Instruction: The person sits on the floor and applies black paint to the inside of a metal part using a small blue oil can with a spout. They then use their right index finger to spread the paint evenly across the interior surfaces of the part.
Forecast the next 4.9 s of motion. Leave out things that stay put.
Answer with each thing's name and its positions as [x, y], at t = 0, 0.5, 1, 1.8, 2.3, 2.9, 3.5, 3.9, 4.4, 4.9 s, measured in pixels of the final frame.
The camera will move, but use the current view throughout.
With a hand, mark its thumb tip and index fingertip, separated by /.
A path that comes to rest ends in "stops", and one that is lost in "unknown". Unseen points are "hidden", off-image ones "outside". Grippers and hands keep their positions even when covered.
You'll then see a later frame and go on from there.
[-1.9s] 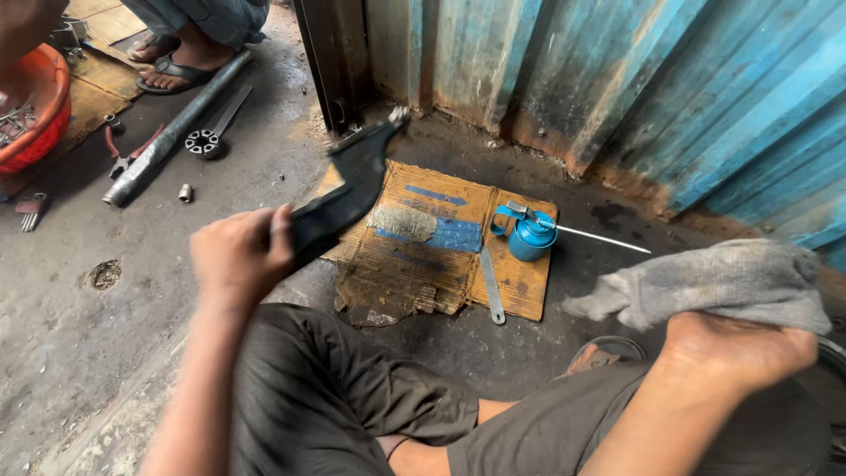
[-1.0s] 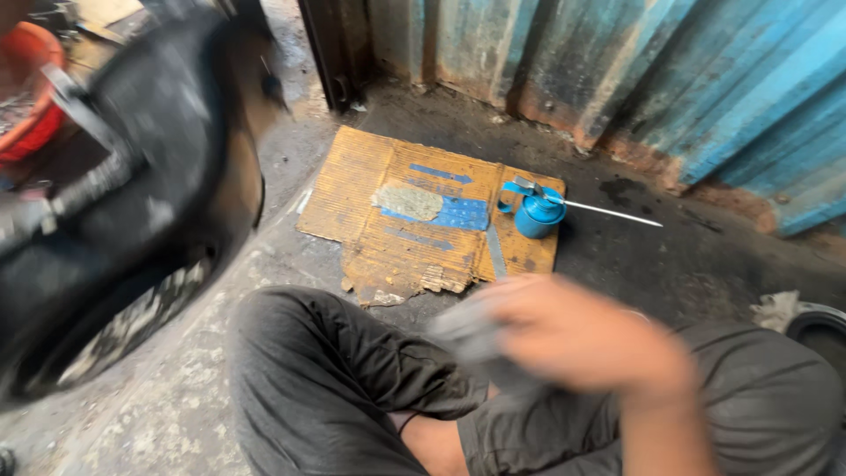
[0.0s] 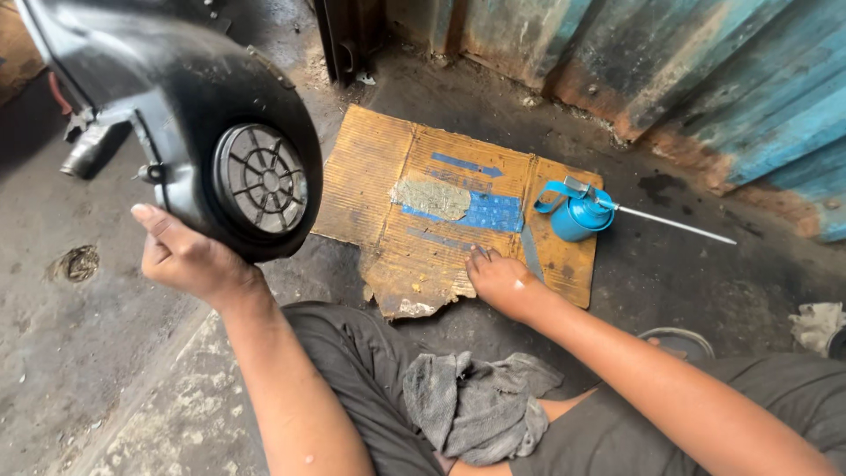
black engine fan cover: [198, 119] [208, 124] [224, 131] [208, 130] [202, 133] outside [39, 136] [91, 121] [417, 148] [450, 106]
blue oil can with spout: [580, 216] [600, 217] [680, 221] stops
stained cardboard sheet: [452, 212] [452, 212] [452, 212] [452, 212] [461, 210] [592, 15] [547, 71] [477, 162] [490, 224] [486, 217]
flat steel blade strip: [531, 255] [531, 255] [531, 255] [588, 273] [604, 303] stops
left hand: [133, 214]/[199, 226] [141, 206]/[203, 228] [165, 192]/[214, 230] [152, 225]/[172, 185] [147, 227]/[173, 185] [29, 289]/outside [12, 303]/[32, 231] [41, 281]/[56, 198] [343, 172]/[369, 199] [478, 204]/[441, 220]
right hand: [486, 282]/[471, 254] [604, 199]/[589, 175] [539, 274]/[562, 257] [579, 269]/[590, 271] [470, 294]/[453, 256] [660, 90]/[648, 120] [628, 137]/[621, 135] [553, 211]/[537, 206] [517, 284]/[518, 312] [521, 291]/[537, 309]

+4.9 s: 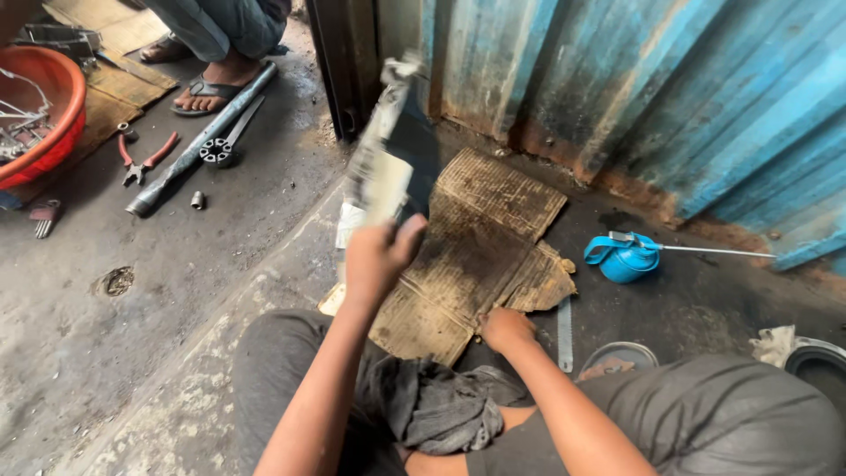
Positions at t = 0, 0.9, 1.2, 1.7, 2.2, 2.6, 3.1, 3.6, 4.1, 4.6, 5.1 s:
black engine fan cover: [394, 156] [453, 242] [446, 237] [445, 233] [447, 231] [447, 235] [445, 231] [444, 232] [443, 238] [438, 246] [433, 255]
blue oil can with spout: [628, 258] [628, 258] [628, 258] [619, 248] [614, 252] [606, 262] [602, 215] [573, 172] [639, 220] [637, 270] [612, 268]
left hand: [419, 229]/[393, 243] [373, 241]/[352, 244] [373, 225]/[375, 235] [371, 225]/[367, 222] [376, 223]/[370, 215] [376, 224]/[374, 215] [378, 221]/[373, 210] [382, 223]/[375, 210] [372, 219]/[375, 216] [368, 221]/[370, 210] [369, 226]/[370, 218]
right hand: [479, 315]/[496, 333] [573, 283]/[603, 300] [590, 232]/[592, 245] [612, 230]/[601, 245] [588, 231]/[577, 234] [583, 243]/[576, 220] [627, 172]/[621, 170] [661, 172]/[626, 154] [698, 220]/[693, 221] [693, 284]/[674, 303] [615, 280]/[639, 260]

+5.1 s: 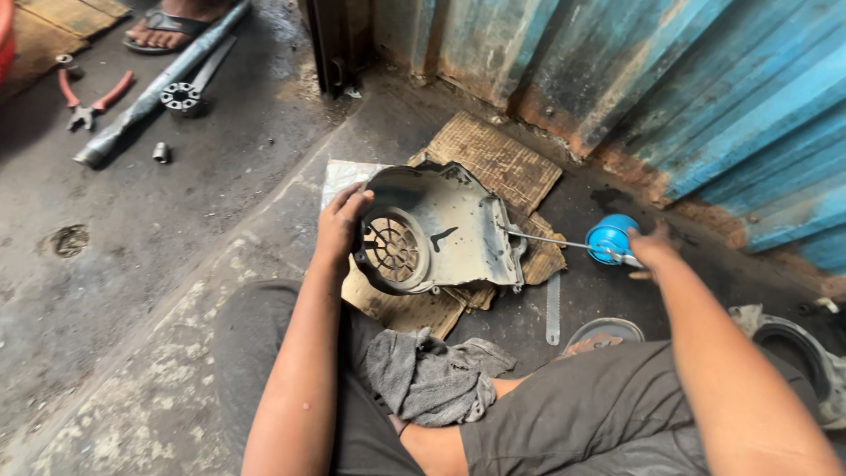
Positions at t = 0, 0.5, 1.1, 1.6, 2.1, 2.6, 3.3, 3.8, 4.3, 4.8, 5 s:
blue oil can with spout: [613, 241] [603, 230] [642, 237] [601, 234] [596, 224] [588, 227] [583, 235] stops
right hand: [617, 253]/[642, 233] [629, 235]/[636, 214] [679, 222]/[675, 221] [621, 217]/[623, 215] [618, 214]/[618, 211] [607, 221]/[608, 215] [623, 226]/[612, 216] [624, 228]/[611, 219] stops

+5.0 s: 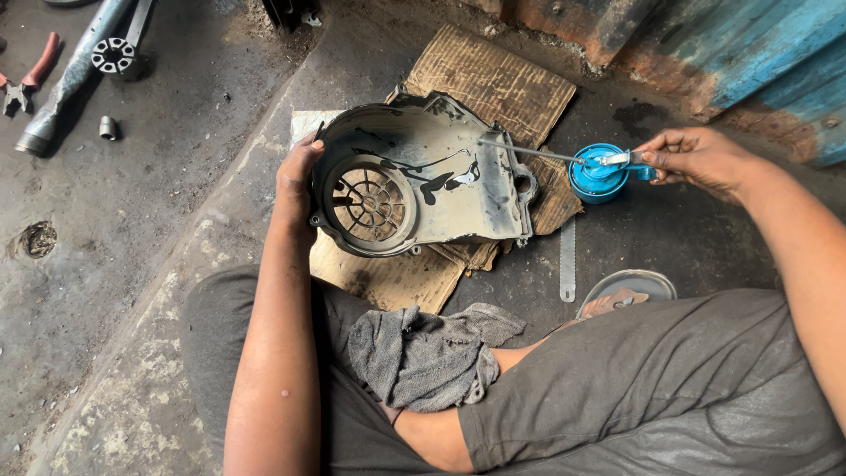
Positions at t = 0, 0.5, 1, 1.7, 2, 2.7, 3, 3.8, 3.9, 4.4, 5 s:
black engine fan cover: [418, 175] [418, 175] [419, 175] [419, 176] [420, 176] [421, 173] [423, 175] [421, 174] [423, 175] [416, 140] [406, 145]
blue oil can with spout: [599, 173] [598, 173] [600, 174] [598, 175] [599, 175] [597, 170] [598, 171] [597, 172] [600, 172] [612, 176] [659, 165]
left hand: [314, 147]/[325, 131] [314, 146]/[325, 131] [313, 148]/[326, 131] [313, 149]/[326, 133] [314, 149]/[329, 134] [313, 146]/[327, 131] [316, 147]/[331, 131] [316, 147]/[329, 131] [319, 148]/[328, 129] [283, 147]/[303, 116] [292, 155]/[301, 131]
right hand: [648, 158]/[638, 156] [651, 158]/[644, 159] [654, 161]/[647, 161] [646, 166]/[636, 161] [648, 171]/[639, 167] [645, 154]/[639, 152] [642, 160]/[636, 158] [642, 158]/[637, 156] [648, 156]/[641, 155] [676, 165]/[665, 162] [730, 152]/[729, 148]

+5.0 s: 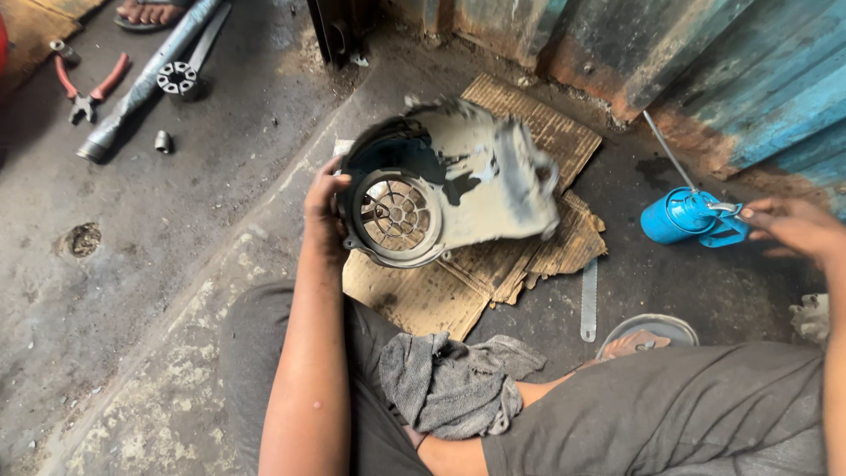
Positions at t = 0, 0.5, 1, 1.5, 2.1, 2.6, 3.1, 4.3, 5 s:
black engine fan cover: [443, 178] [453, 197] [466, 201] [465, 193] [454, 225] [478, 220] [455, 215] [439, 208] [435, 198]
left hand: [337, 178]/[345, 157] [371, 202]/[380, 140] [406, 228]/[403, 153] [403, 260]/[386, 167] [393, 308]/[366, 197] [420, 328]/[398, 234] [395, 312]/[371, 222] [366, 284]/[344, 206] [366, 268]/[340, 194]
right hand: [750, 211]/[748, 207] [537, 235]/[502, 206] [538, 252]/[512, 212] [527, 283]/[498, 255] [538, 275]/[499, 238] [504, 261]/[479, 232] [507, 284]/[487, 246] [498, 282]/[482, 235] [502, 274]/[479, 241]

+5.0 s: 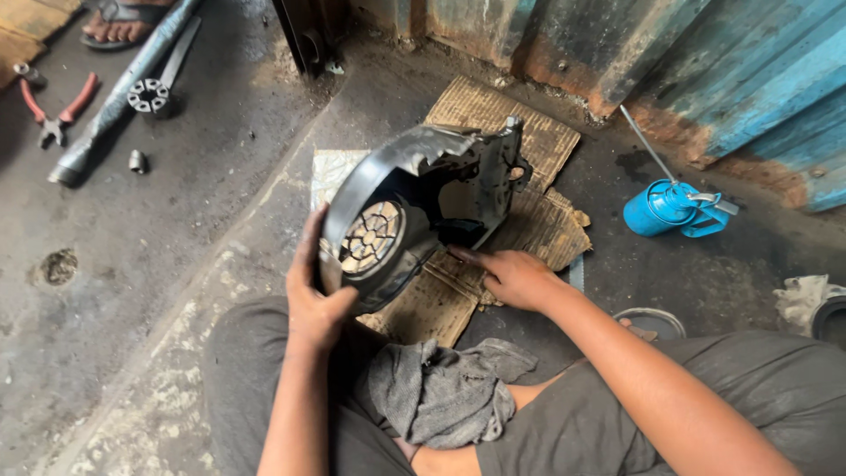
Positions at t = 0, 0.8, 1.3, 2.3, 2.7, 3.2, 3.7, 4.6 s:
black engine fan cover: [416, 209] [402, 222] [400, 223] [473, 216] [477, 217] [460, 214] [461, 211] [459, 219]
left hand: [350, 285]/[320, 210] [323, 281]/[302, 211] [322, 281]/[301, 209] [406, 298]/[383, 215] [407, 317]/[372, 220] [411, 310]/[368, 213] [410, 306]/[366, 210] [409, 309]/[374, 235]
right hand: [491, 277]/[465, 246] [497, 280]/[489, 257] [498, 286]/[473, 247] [521, 289]/[489, 242] [497, 260]/[496, 227] [463, 258]/[478, 236] [456, 274]/[464, 247] [460, 277]/[466, 244]

